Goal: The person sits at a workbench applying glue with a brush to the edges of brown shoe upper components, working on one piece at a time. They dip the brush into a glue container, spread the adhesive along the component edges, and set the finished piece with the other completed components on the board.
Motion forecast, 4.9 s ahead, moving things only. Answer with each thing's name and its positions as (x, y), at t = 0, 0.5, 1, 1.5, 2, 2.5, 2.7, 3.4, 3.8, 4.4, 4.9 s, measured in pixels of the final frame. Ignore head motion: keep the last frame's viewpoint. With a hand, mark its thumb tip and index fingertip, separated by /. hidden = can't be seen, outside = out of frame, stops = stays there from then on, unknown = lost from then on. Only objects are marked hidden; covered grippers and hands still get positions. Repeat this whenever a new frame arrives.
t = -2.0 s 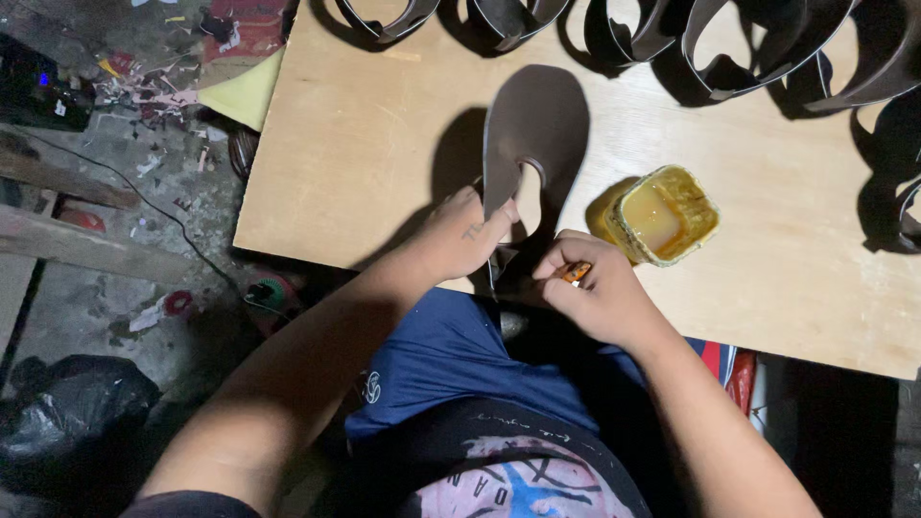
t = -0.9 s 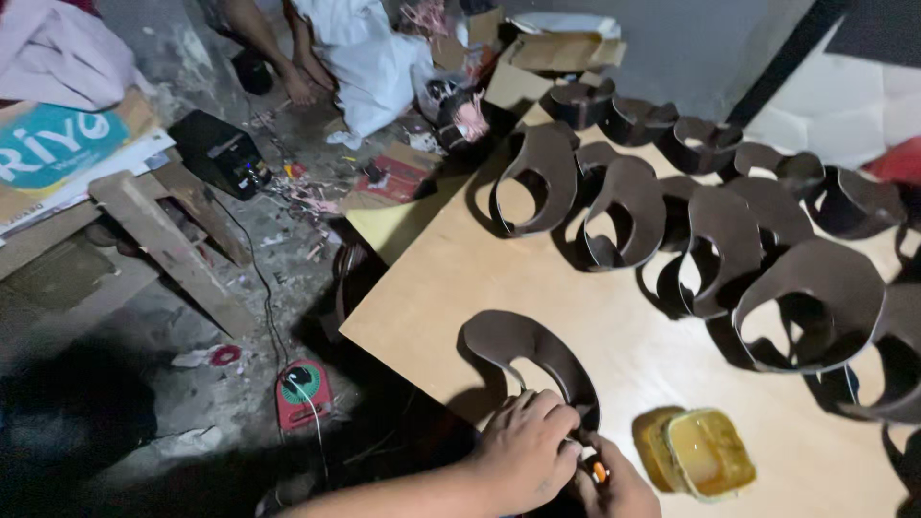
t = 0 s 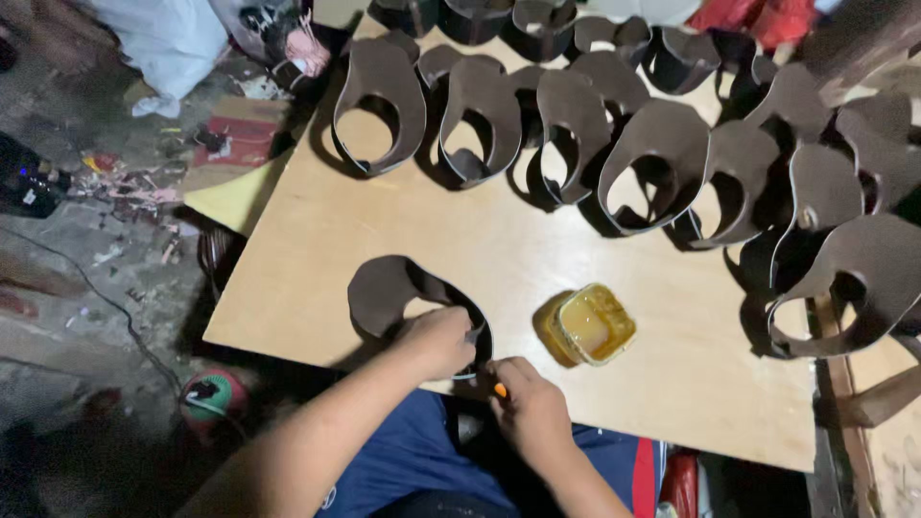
brown leather shoe upper: (419, 305) (407, 316) (491, 394) outside outside outside stops
square yellow glue container: (591, 325) (591, 325) (591, 325) (591, 325) (591, 325) (591, 325) (591, 325) (734, 362) (757, 390) outside (908, 456)
orange-tipped glue brush: (494, 386) (481, 384) (619, 460) outside outside (697, 418) (660, 397) (740, 404) (767, 441) outside outside
left hand: (470, 346)/(462, 331) (446, 354)/(448, 340) (416, 374)/(440, 366) (382, 341)/(368, 305) (390, 359)/(381, 314) (433, 378)/(429, 376) (458, 398)/(450, 399) (425, 369)/(428, 377) (410, 363)/(414, 371) (411, 360)/(410, 371) (412, 355)/(411, 363)
right hand: (494, 397)/(489, 372) (484, 393)/(480, 375) (593, 463)/(600, 449) outside (920, 380)/outside (779, 393)/(733, 400) (635, 381)/(645, 357) (691, 381)/(775, 378) (722, 409)/(805, 418) (910, 450)/outside outside

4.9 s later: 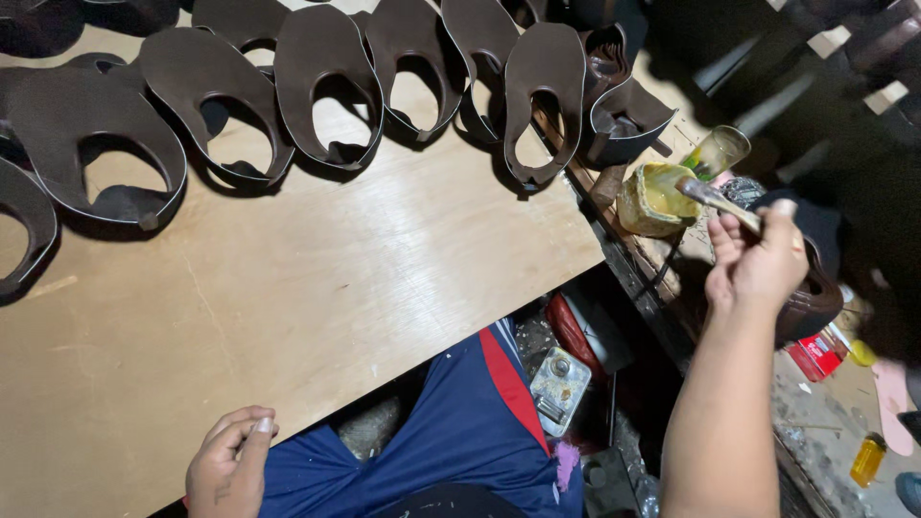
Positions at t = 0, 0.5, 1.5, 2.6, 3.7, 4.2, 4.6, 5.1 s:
orange-tipped glue brush: (727, 206) (683, 183) hidden hidden hidden hidden hidden hidden
left hand: (266, 418)/(274, 425) (264, 420)/(274, 430) (391, 419)/(387, 379) (389, 456)/(332, 382) (371, 409)/(376, 389) (409, 375)/(409, 373) (401, 393)/(386, 351) (388, 401)/(351, 350)
right hand: (800, 189)/(768, 202) (739, 170)/(772, 162) (407, 425)/(375, 407) (429, 453)/(395, 410) (404, 394)/(389, 379) unknown

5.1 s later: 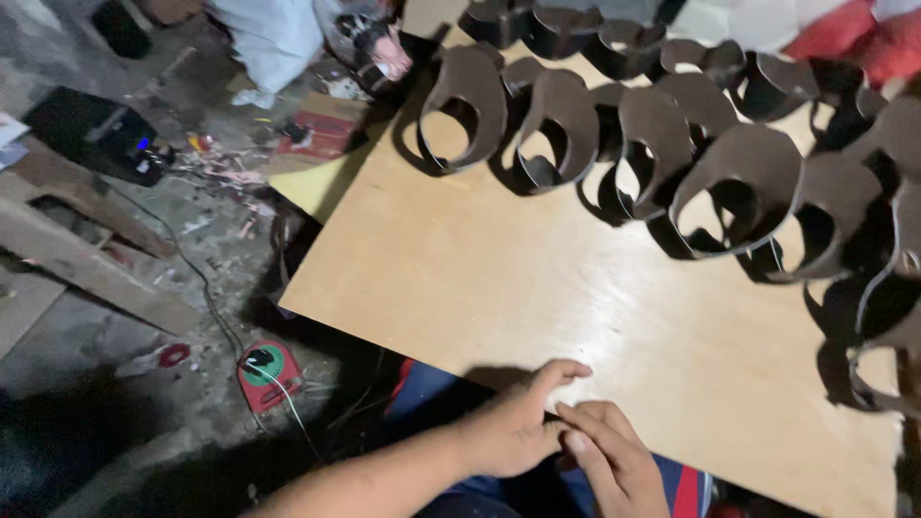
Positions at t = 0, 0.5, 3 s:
left hand: (571, 432)/(576, 371) (574, 403)/(535, 301) (558, 417)/(583, 361)
right hand: (576, 440)/(570, 418) (602, 441)/(587, 432) (514, 434)/(520, 393)

